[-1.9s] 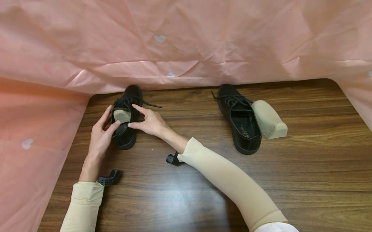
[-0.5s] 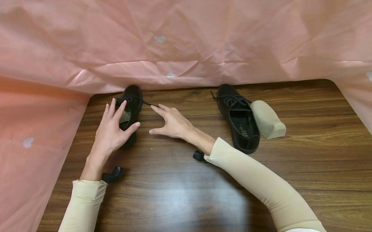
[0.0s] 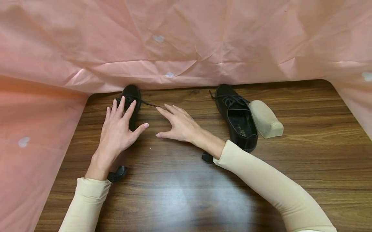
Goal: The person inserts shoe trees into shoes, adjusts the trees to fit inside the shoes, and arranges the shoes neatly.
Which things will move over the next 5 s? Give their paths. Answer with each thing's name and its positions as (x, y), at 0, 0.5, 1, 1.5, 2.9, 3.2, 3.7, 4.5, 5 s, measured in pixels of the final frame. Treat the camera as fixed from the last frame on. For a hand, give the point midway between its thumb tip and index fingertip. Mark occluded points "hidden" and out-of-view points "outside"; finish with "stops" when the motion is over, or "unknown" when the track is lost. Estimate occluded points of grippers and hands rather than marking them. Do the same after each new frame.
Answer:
left hand: (145, 113) (159, 114) (169, 115) (182, 115) (203, 115) (209, 116) (214, 120) (225, 120) (232, 120)
right hand: (160, 121) (170, 123) (180, 124) (198, 123) (220, 117) (229, 113) (240, 113) (257, 114) (269, 117)

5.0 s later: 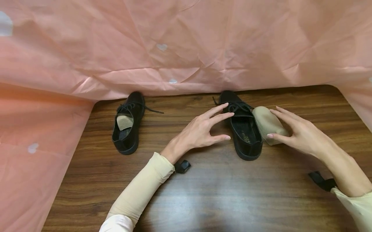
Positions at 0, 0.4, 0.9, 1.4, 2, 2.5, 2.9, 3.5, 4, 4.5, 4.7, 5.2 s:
beige shoe tree: (269, 125) (269, 125) (269, 125) (272, 125) (274, 122) (276, 125) (278, 126) (281, 130) (278, 136) (276, 139) (276, 139) (273, 139)
left hand: (235, 126) (239, 127) (241, 128) (242, 126) (244, 124) (244, 124) (243, 124) (241, 125) (241, 125) stops
right hand: (273, 122) (280, 124) (278, 129) (277, 131) (279, 128) (283, 130) (283, 132) (289, 137) (289, 141) stops

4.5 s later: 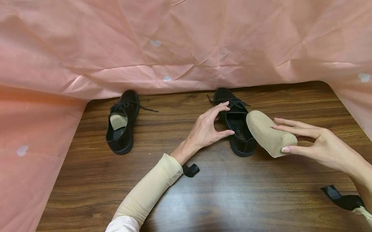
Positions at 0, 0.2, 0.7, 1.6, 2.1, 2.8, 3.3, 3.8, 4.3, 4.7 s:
beige shoe tree: (270, 134) (271, 134) (270, 135) (260, 136) (254, 135) (253, 133) (251, 131) (250, 127) (246, 127) (245, 127)
left hand: (235, 121) (235, 121) (235, 119) (235, 117) (234, 115) stops
right hand: (283, 139) (283, 139) (283, 140) (272, 140) (266, 138) (265, 134) (264, 129) (266, 123) (260, 124) (260, 127)

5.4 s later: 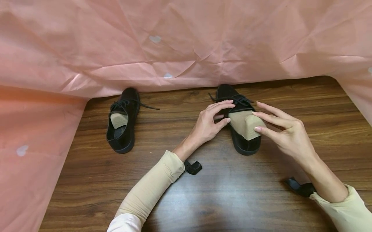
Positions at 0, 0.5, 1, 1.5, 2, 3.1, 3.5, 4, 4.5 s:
beige shoe tree: (246, 124) (243, 121) (243, 121) (241, 119) (240, 119) stops
right hand: (259, 123) (255, 118) (255, 119) (251, 117) (251, 116) (248, 115) (248, 112) (246, 111) (247, 108)

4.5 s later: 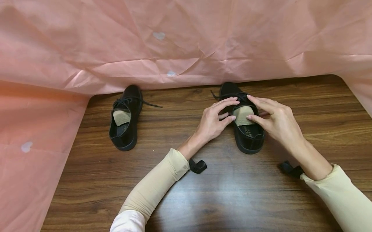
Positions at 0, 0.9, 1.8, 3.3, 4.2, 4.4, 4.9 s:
left hand: (241, 110) (241, 111) (241, 111) (241, 125) stops
right hand: (252, 107) (250, 104) (251, 106) (260, 125) stops

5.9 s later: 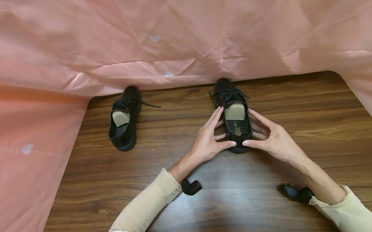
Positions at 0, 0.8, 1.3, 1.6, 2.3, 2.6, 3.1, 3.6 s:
black lace-up shoe: (233, 115) (218, 115) (208, 115) (203, 113) (192, 113) (188, 113) (180, 113) (174, 114)
beige shoe tree: (235, 112) (218, 112) (209, 113) (203, 111) (192, 112) (188, 111) (180, 111) (175, 113)
left hand: (233, 124) (216, 124) (206, 122) (201, 121) (188, 123) (184, 122) (176, 122) (170, 123)
right hand: (248, 126) (230, 124) (222, 125) (216, 124) (204, 124) (199, 124) (190, 124) (184, 124)

